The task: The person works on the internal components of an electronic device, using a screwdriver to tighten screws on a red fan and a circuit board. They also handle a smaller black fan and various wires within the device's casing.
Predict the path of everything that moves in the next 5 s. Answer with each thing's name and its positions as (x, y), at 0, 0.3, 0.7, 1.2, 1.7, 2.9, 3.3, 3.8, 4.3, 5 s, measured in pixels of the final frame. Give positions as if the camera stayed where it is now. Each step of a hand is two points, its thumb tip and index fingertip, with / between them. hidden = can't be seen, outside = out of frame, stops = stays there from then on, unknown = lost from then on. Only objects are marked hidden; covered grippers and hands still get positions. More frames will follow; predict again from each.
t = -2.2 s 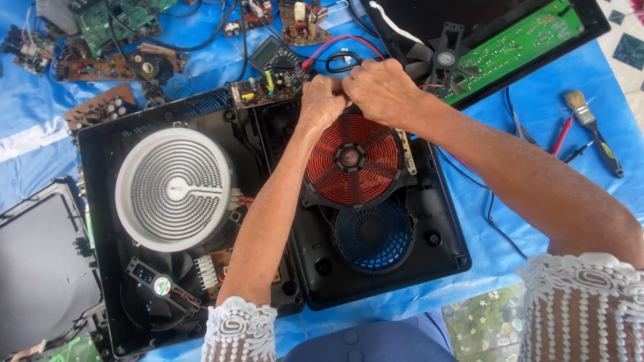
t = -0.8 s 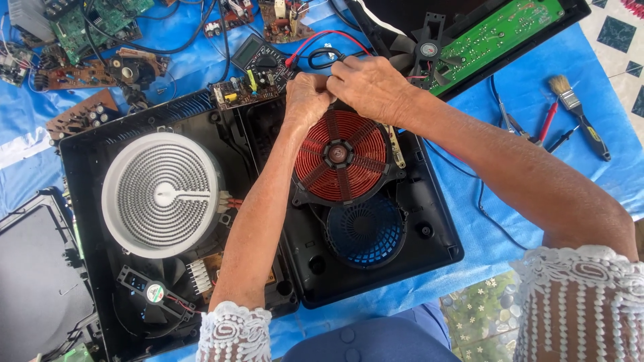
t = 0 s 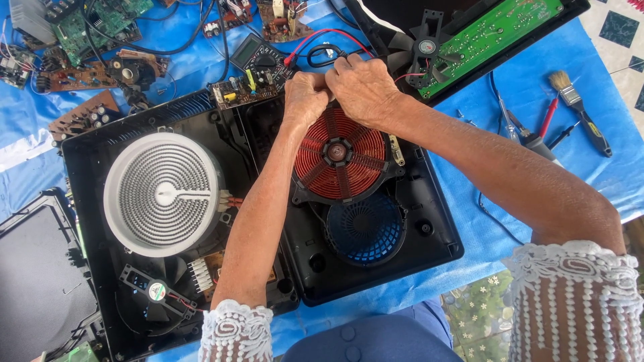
clear-handled screwdriver with brass cap: (508, 122) (508, 122) (508, 122) (508, 122) (508, 122) (523, 119) (380, 75) (364, 71) (359, 68) (359, 64)
right hand: (335, 81)/(347, 82) (334, 82)/(343, 84) (340, 80)/(346, 76) (415, 76)/(442, 78) (533, 148)/(543, 149) (512, 122)/(533, 106) (377, 69)/(389, 53) (357, 69)/(368, 54) (351, 67)/(361, 51) (351, 56)/(364, 39)

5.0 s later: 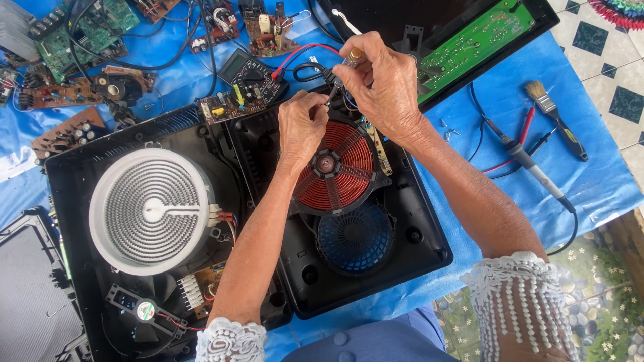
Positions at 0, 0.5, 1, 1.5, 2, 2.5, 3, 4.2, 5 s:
clear-handled screwdriver with brass cap: (342, 76) (340, 74) (329, 76) (316, 84) (320, 82) hidden hidden (328, 75) (331, 67)
left hand: (321, 110)/(327, 100) (321, 109)/(328, 101) (320, 111)/(327, 106) (327, 104)/(325, 104) (329, 102)/(322, 107) (328, 102)/(320, 111) (322, 107)/(327, 97) (325, 106)/(322, 108) (324, 98)/(324, 102)
right hand: (334, 69)/(346, 53) (332, 62)/(347, 49) (309, 63)/(314, 44) (299, 73)/(296, 71) (306, 53)/(300, 63) (306, 54)/(306, 58) (303, 53)/(302, 44) (325, 48)/(310, 46) (322, 39)/(314, 47)

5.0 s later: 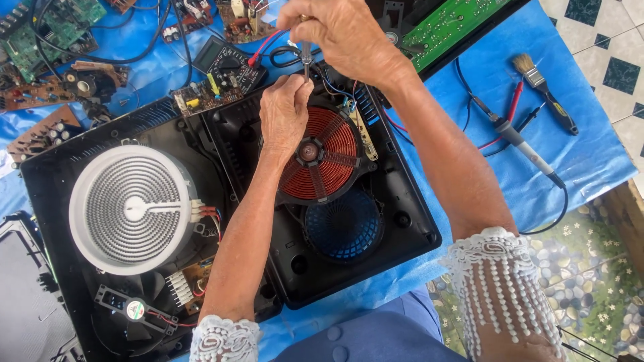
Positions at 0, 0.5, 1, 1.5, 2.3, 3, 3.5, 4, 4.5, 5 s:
clear-handled screwdriver with brass cap: (306, 52) (288, 54) (270, 57) (273, 48) (297, 56) (290, 51) (286, 47) (274, 56) (285, 57) (275, 56)
left hand: (305, 87)/(305, 90) (305, 88)/(300, 98) (304, 100)/(298, 98) (309, 100)/(302, 94) (311, 86)/(302, 97) (305, 89)/(301, 95) (308, 89)/(304, 89) (308, 96)/(305, 96) stops
right hand: (294, 23)/(286, 32) (295, 37)/(272, 31) (267, 48)/(265, 38) (267, 46)/(275, 33) (292, 50)/(295, 30) (284, 44)/(288, 52) (281, 29)/(292, 24) (264, 41)/(276, 33) (273, 50)/(267, 41) (275, 55)/(263, 45)

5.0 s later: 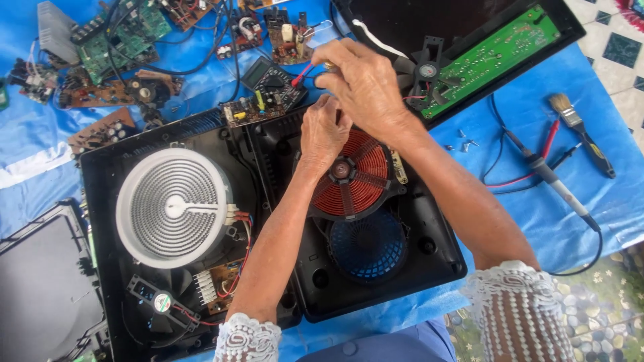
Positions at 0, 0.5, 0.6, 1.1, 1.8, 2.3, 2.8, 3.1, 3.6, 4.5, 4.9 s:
clear-handled screwdriver with brass cap: (332, 77) (332, 70) (333, 67) (348, 80) (437, 156) (451, 206) (448, 202) (450, 203) (461, 205) (460, 229) (461, 230)
round red copper coil in black frame: (342, 170) (342, 170) (342, 170) (342, 170) (342, 170) (347, 168) (347, 164) (349, 163) (353, 160) (341, 160) (343, 161)
left hand: (350, 116)/(344, 114) (346, 114)/(341, 115) (348, 113)/(343, 113) (349, 105)/(341, 109) (351, 112)/(350, 109) (345, 130)/(344, 107) (368, 183)/(342, 132) (371, 185)/(344, 134) (393, 207)/(383, 158) (402, 179)/(404, 169) (348, 168)/(351, 142)
right hand: (332, 77)/(323, 67) (325, 67)/(331, 62) (328, 61)/(335, 56) (340, 67)/(341, 54) (412, 171)/(414, 159) (407, 193)/(412, 179) (405, 187)/(411, 179) (407, 189)/(412, 180) (426, 183)/(431, 175) (426, 204)/(427, 199) (425, 208)/(428, 203)

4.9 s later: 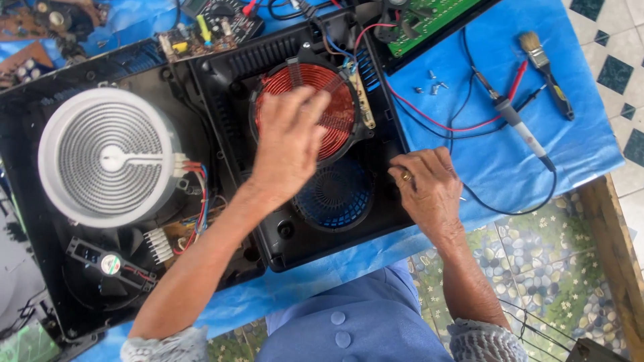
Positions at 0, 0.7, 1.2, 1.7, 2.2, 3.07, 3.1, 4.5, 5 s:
clear-handled screwdriver with brass cap: (430, 186) (408, 147) (406, 149) (412, 150) (412, 151) (409, 148) (409, 148) (415, 141) (412, 132)
left hand: (311, 120)/(314, 90) (262, 167)/(265, 139) (268, 160)/(269, 136) (270, 158)/(272, 132) (271, 159)/(272, 133) (276, 162)/(275, 135) (275, 161)/(274, 135) (274, 158)/(274, 129) (341, 167)/(348, 126)
right hand: (394, 164)/(397, 158) (362, 139)/(366, 122) (366, 133)/(367, 120) (370, 133)/(375, 120) (375, 126)/(373, 122) (372, 126)/(373, 116) (372, 126)/(372, 117) (379, 129)/(373, 124) (373, 131)/(371, 126)

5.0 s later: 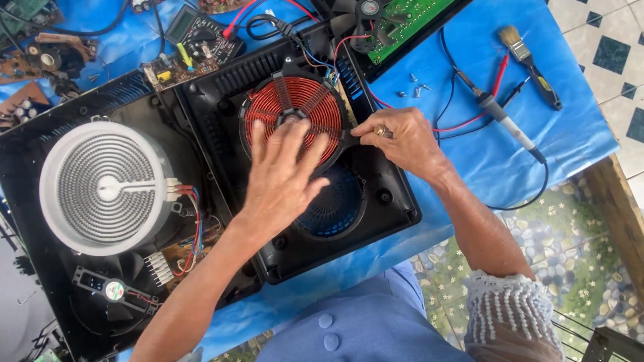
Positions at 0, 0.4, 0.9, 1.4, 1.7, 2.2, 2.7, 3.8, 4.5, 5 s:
clear-handled screwdriver with brass cap: (396, 135) (401, 134) (387, 122) (382, 122) (383, 125) (383, 120) (414, 89) (414, 114) (397, 125) (404, 140)
left hand: (331, 176)/(332, 135) (340, 159)/(353, 127) (342, 158)/(347, 125) (340, 157)/(350, 125) (342, 156)/(351, 125) (342, 154)/(348, 124) (343, 155)/(345, 126) (339, 151)/(337, 127) (343, 147)/(342, 125) (346, 147)/(346, 126)
right hand: (358, 138)/(356, 133) (365, 134)/(364, 130) (362, 141)/(356, 140) (363, 141)/(359, 139) (362, 140)/(362, 142) (357, 122)/(362, 114) (376, 98)/(370, 92) (373, 113)/(371, 117) (363, 129)/(355, 128) (362, 138)/(361, 136)

